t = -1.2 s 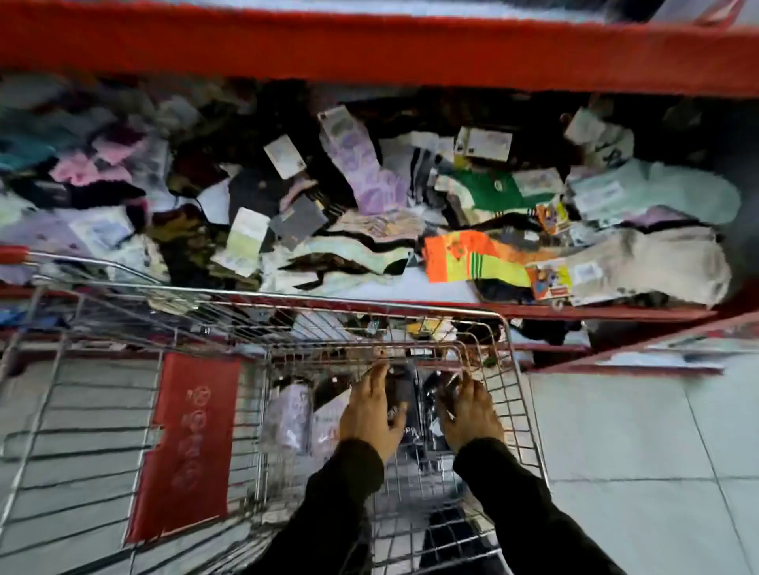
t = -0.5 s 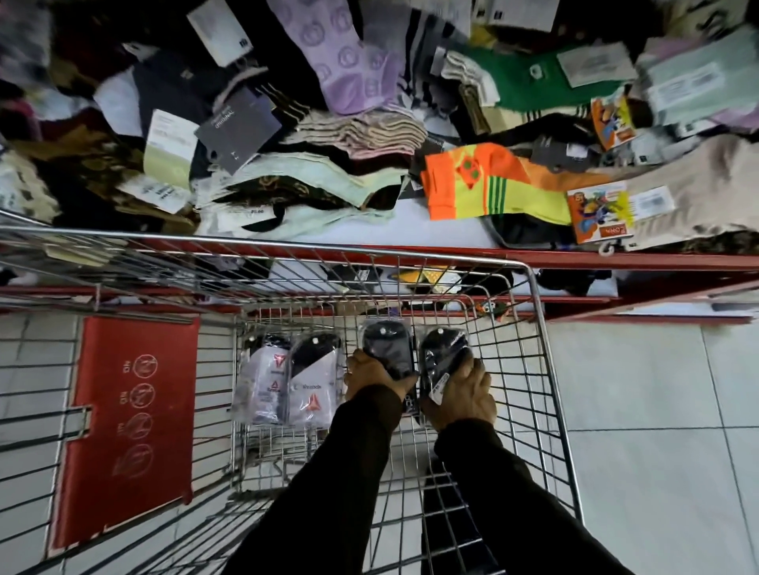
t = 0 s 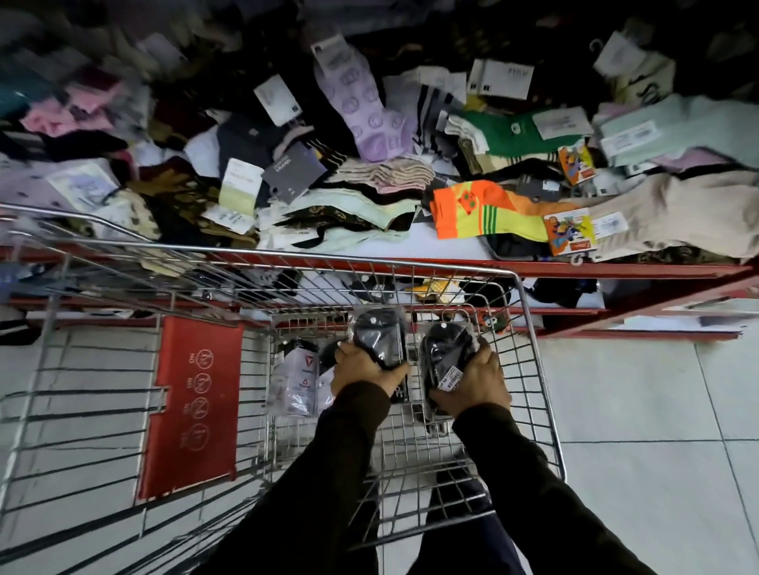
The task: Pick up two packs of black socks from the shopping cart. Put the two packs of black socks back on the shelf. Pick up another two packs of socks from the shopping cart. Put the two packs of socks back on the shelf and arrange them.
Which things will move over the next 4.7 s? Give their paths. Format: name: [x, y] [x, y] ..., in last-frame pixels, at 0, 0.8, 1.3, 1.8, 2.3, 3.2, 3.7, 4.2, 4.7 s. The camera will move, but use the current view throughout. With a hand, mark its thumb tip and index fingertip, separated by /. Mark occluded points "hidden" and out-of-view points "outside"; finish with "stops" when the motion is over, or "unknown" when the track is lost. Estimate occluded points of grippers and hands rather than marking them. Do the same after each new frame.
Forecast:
black Adidas sock pack: [379, 344] [351, 72] hidden outside outside stops
black sock pack with white sticker: [448, 359] [603, 93] hidden outside outside stops
grey Reebok sock pack with sticker: [294, 378] hidden hidden hidden hidden [290, 368] [299, 372] [295, 360] [262, 280]
grey and black Reebok sock pack: [328, 377] [328, 377] hidden hidden hidden [336, 365] [348, 367] [376, 354] [410, 260]
left hand: [412, 364]/[354, 349] [440, 158]/[256, 48] unknown
right hand: [427, 392]/[483, 348] [505, 199]/[682, 73] outside outside [466, 159]/[528, 118] [308, 388]/[366, 359] [324, 398]/[375, 362] [347, 392]/[412, 337] [367, 335]/[469, 257]

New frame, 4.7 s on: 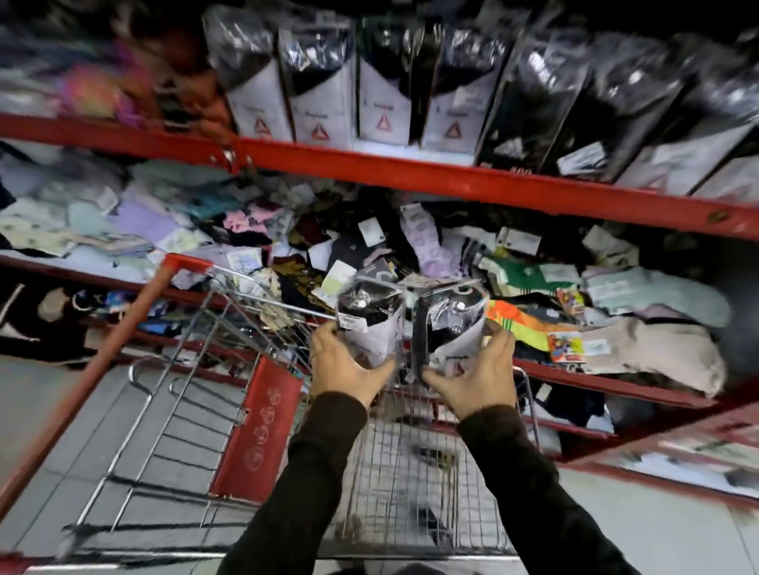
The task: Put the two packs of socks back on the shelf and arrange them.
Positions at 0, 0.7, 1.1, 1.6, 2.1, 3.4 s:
grey Reebok sock pack with sticker: [370, 322] [384, 58] [373, 61] [382, 72] [397, 65] [397, 65]
grey and black Reebok sock pack: [452, 331] [516, 91] [473, 94] [458, 106] [446, 107] [446, 107]
left hand: [394, 360]/[335, 325] [418, 127]/[343, 80] [407, 123]/[340, 81] [414, 126]/[353, 90] [379, 106]/outside [529, 120]/[581, 12]
right hand: [420, 370]/[488, 336] [453, 142]/[546, 81] [424, 128]/[505, 76] [419, 138]/[491, 108] [451, 92]/outside [578, 133]/[632, 24]

